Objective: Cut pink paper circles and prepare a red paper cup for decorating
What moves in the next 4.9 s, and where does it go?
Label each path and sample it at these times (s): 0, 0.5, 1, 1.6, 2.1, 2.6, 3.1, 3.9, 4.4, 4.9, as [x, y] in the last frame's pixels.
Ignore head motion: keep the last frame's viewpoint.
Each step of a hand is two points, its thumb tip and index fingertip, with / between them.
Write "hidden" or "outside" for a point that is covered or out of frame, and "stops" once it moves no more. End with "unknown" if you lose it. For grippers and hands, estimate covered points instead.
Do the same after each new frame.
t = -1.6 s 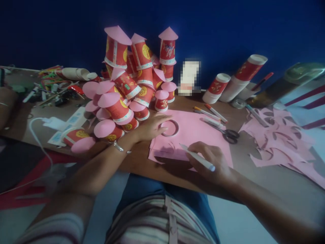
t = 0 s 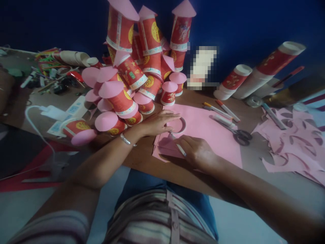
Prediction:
thin tape roll: [176, 125] [176, 125] [176, 122] [162, 105] [174, 119] [175, 124] stops
white pen with blue end: [178, 145] [206, 144] [216, 141] [218, 138] [218, 135] [220, 135] [226, 128] [249, 113] [253, 114] [248, 120]
left hand: [172, 129]/[183, 117] [173, 129]/[182, 117] [180, 133]/[183, 112] [156, 109]/[167, 88] [178, 132]/[178, 107] [177, 134]/[181, 115] [177, 136]/[181, 113] [203, 107]/[202, 109] [207, 108]/[207, 107] [213, 113]/[213, 113]
right hand: [182, 145]/[176, 146] [200, 145]/[195, 144] [209, 144]/[202, 139] [210, 138]/[207, 135] [211, 139]/[207, 133] [210, 138]/[207, 131] [220, 131]/[218, 126] [256, 116]/[250, 120] [258, 114]/[250, 116] [245, 117]/[239, 121]

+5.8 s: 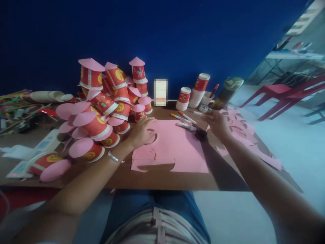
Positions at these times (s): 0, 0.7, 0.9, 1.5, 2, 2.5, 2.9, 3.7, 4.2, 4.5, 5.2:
white pen with orange end: [180, 119] [180, 119] [179, 118] [163, 135] [180, 125] [185, 120] [185, 120] [181, 123] [180, 123] [173, 124] [156, 120]
orange pen cap: [173, 115] [173, 115] [174, 116] [156, 136] [149, 128] [167, 134] [169, 138] stops
left hand: [158, 131]/[158, 121] [152, 134]/[153, 126] [151, 133]/[152, 126] [153, 136]/[157, 130] [152, 130]/[153, 130] [167, 131]/[168, 123] [150, 142]/[149, 128] [152, 144]/[151, 131] [152, 145]/[151, 131] [152, 145]/[152, 132] [151, 146]/[146, 133]

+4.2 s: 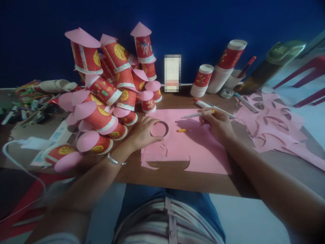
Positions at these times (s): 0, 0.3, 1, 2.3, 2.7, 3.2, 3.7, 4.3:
white pen with orange end: [199, 114] [189, 116] [167, 110] [178, 133] [171, 146] [179, 144] [162, 115] [159, 116]
left hand: [161, 138]/[161, 122] [161, 138]/[161, 123] [161, 138]/[154, 124] [161, 138]/[153, 126] stops
right hand: [201, 112]/[199, 113] [192, 111]/[191, 114] [164, 104]/[170, 108] [180, 133]/[177, 133] [175, 152]/[170, 149] [183, 152]/[173, 149] [162, 138]/[157, 121] [164, 138]/[156, 122]

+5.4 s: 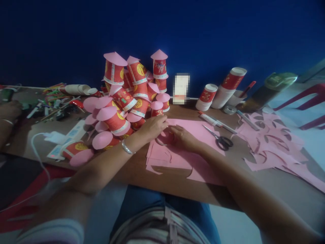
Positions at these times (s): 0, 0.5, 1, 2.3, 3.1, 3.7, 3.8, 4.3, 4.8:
white pen with orange end: [170, 125] [149, 126] [154, 125] [150, 141] [163, 156] [168, 156] [169, 157] [159, 163] [145, 149]
left hand: [165, 125]/[164, 129] [153, 127]/[150, 126] [158, 127]/[155, 125] [153, 140]/[151, 141] [156, 154]/[162, 156] [164, 154]/[167, 158] [166, 154]/[168, 157] [160, 160]/[162, 160] [150, 147]/[148, 147]

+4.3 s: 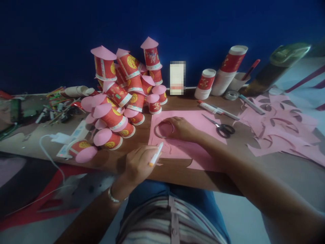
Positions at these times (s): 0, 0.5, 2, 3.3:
thin tape roll: [165, 129] [164, 126] [163, 107] [192, 112]
white pen with orange end: [156, 155] [141, 142] [223, 112] [214, 114]
left hand: [158, 152]/[159, 152] [147, 140]/[144, 140] [162, 115]/[163, 105] [187, 131]/[187, 130]
right hand: [167, 136]/[163, 123] [169, 131]/[162, 118] [218, 107]/[214, 110] [212, 112]/[214, 115]

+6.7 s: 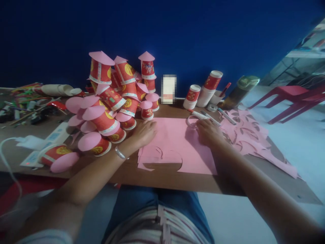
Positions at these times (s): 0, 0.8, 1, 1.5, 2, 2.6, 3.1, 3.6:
pink paper sheet with round cutouts: [176, 143] [176, 140] [176, 140] [176, 139] [176, 139] [175, 140] [169, 146] [144, 129]
left hand: [156, 131]/[156, 126] [143, 136]/[146, 133] [143, 134]/[146, 133] [144, 135]/[147, 134] [142, 135]/[145, 132] [157, 126]/[150, 135] [144, 135]/[131, 141] [111, 137]/[108, 132]
right hand: [196, 128]/[195, 128] [171, 153]/[170, 153] [166, 154]/[164, 151] [162, 154]/[167, 151] [163, 153]/[163, 155] [173, 149]/[172, 150] [202, 126]/[197, 121] [200, 143]/[199, 141]

